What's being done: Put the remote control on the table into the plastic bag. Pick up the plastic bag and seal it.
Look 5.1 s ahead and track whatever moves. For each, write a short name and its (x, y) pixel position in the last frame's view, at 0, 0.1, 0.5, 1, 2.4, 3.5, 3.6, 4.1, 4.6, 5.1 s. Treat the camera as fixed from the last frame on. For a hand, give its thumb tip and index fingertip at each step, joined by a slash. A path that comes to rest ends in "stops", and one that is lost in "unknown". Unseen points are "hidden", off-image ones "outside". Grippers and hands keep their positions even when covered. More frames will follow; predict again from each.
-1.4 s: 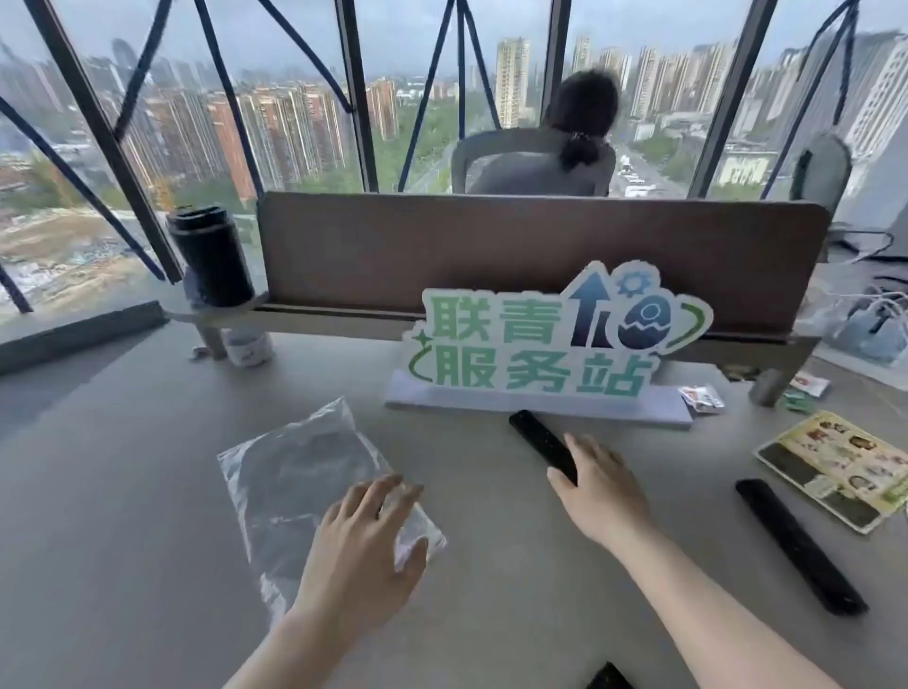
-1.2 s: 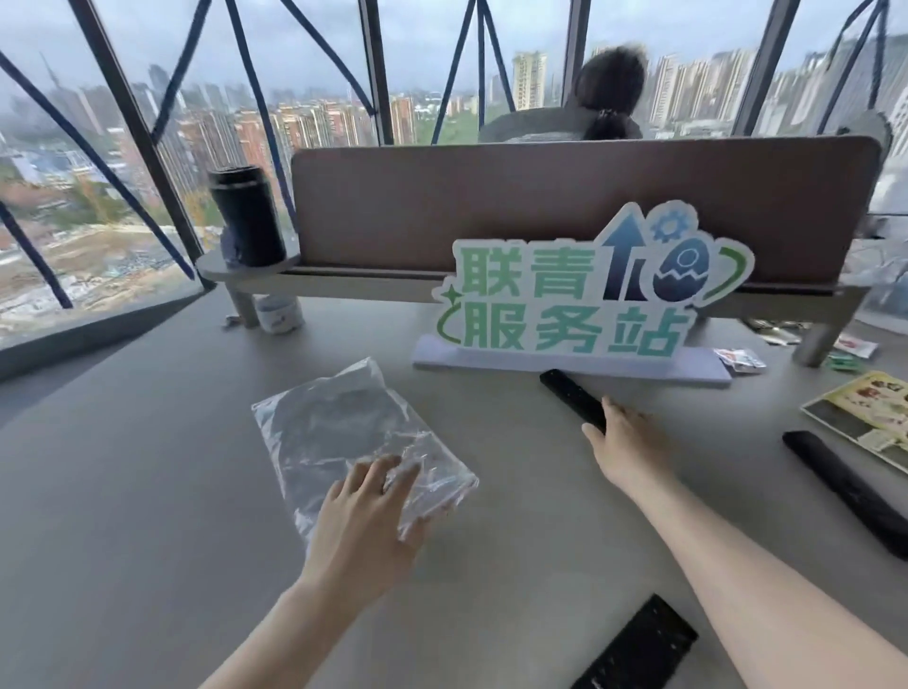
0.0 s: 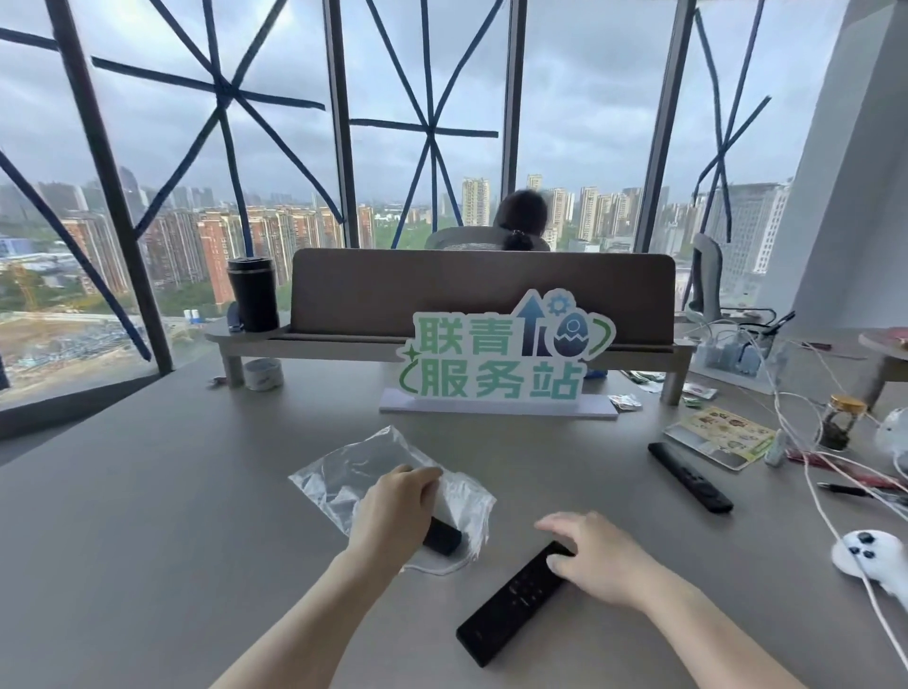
clear zip plastic bag: (390, 497) (391, 497) (393, 500) (416, 498) (440, 500) (553, 455) (573, 463) (569, 469) (601, 480) (598, 483)
slim black remote control: (423, 527) (423, 527) (423, 527) (423, 527) (423, 527) (526, 529) (553, 539) (524, 533) (551, 538) (559, 550)
black remote control with buttons: (515, 602) (515, 604) (541, 589) (467, 523) (511, 525) (562, 528) (599, 544) (572, 543) (601, 551) (600, 562)
long rounded black remote control: (690, 477) (690, 477) (690, 477) (690, 477) (519, 507) (583, 510) (618, 533) (599, 534) (624, 543) (617, 547)
left hand: (431, 478)/(447, 469) (435, 481)/(448, 472) (441, 491)/(453, 483) (496, 452)/(504, 446) (525, 460)/(527, 478) (484, 401)/(478, 409) (474, 417)/(479, 434) (503, 379)/(507, 362) (511, 378)/(510, 381) (554, 364)/(564, 372)
right hand: (554, 556)/(535, 526) (553, 593)/(532, 542) (597, 605)/(596, 600) (535, 532)/(531, 484) (550, 517)/(545, 522) (628, 334)/(598, 324) (635, 343)/(606, 334) (668, 344)/(649, 347) (715, 356)/(741, 373) (572, 369)/(584, 377)

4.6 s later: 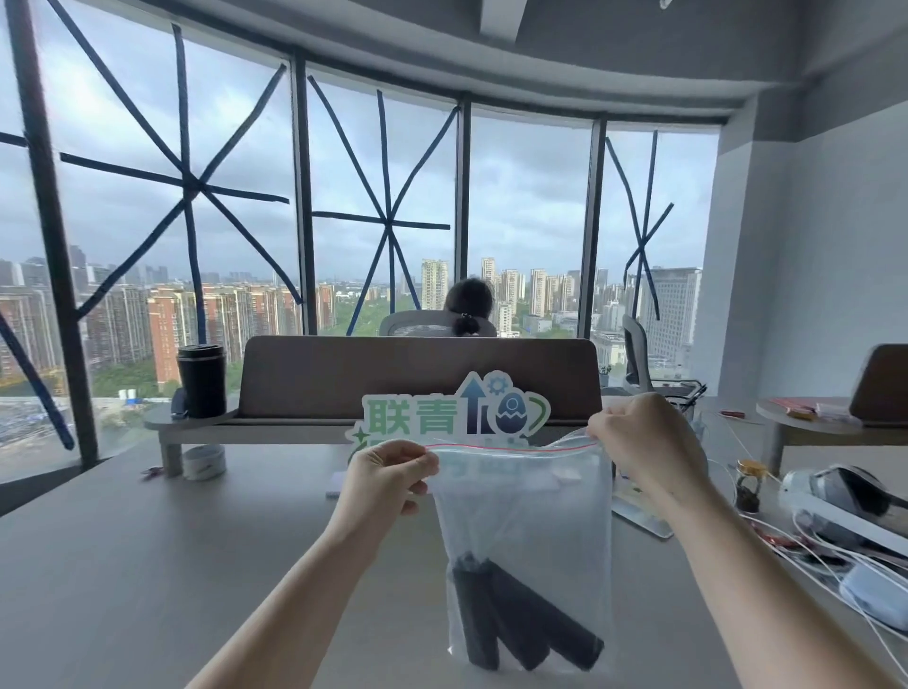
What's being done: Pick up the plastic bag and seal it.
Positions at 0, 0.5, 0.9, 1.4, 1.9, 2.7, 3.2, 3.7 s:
clear zip plastic bag: (525, 554) (522, 555) (507, 544) (493, 545) (459, 548) (381, 531) (320, 534) (221, 466)
slim black remote control: (475, 615) (483, 626) (450, 609) (441, 610) (422, 613) (326, 601) (273, 605) hidden
black remote control with buttons: (514, 622) (510, 632) (477, 615) (466, 617) (427, 619) (343, 608) (295, 610) hidden
long rounded black remote control: (543, 615) (535, 618) (511, 608) (494, 615) (466, 618) (383, 616) (336, 607) hidden
left hand: (438, 461)/(437, 463) (473, 446)/(480, 454) (466, 434)/(472, 441) (452, 430)/(455, 438) (418, 423)/(425, 432) (314, 404)/(320, 409) (236, 432)/(246, 431) (147, 463)/(153, 462)
right hand: (604, 435)/(622, 450) (489, 450)/(499, 457) (474, 432)/(482, 443) (456, 427)/(464, 437) (464, 425)/(470, 438) (489, 433)/(499, 453) (387, 406)/(388, 422) (277, 461)/(276, 475)

